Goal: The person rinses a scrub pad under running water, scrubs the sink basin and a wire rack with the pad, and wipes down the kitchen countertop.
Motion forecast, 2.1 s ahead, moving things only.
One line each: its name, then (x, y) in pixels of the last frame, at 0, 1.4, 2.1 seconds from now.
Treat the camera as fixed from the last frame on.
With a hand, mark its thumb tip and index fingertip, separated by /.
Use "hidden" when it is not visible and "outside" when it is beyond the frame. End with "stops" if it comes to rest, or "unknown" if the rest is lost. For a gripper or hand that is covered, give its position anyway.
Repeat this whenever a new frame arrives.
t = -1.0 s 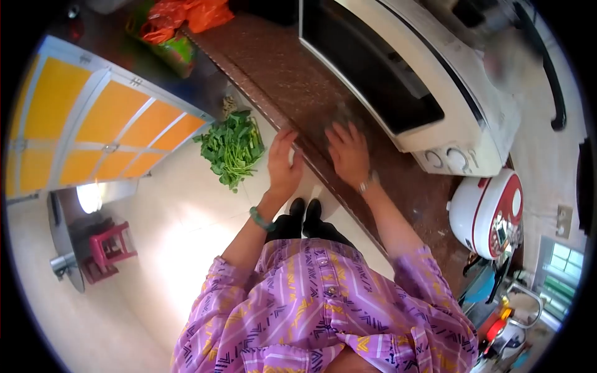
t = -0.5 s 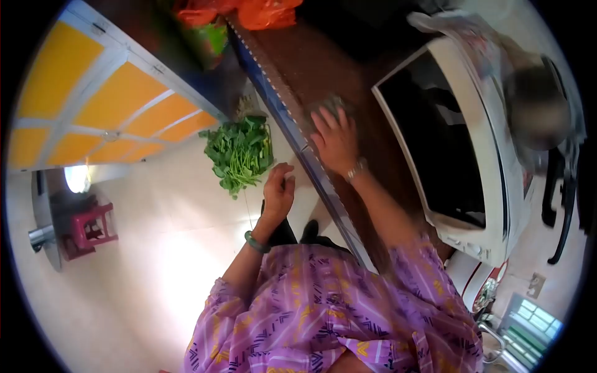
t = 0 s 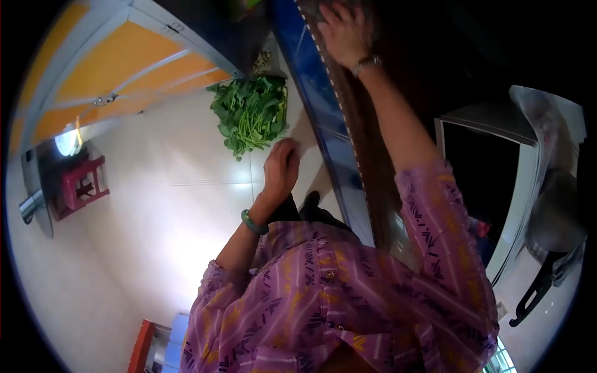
grey-green scrub pad: (347, 11) (408, 110) hidden
left hand: (294, 153)/(295, 144) (338, 6)/outside outside
right hand: (323, 25)/(321, 6) (382, 123)/(394, 104) (397, 99)/(411, 87)

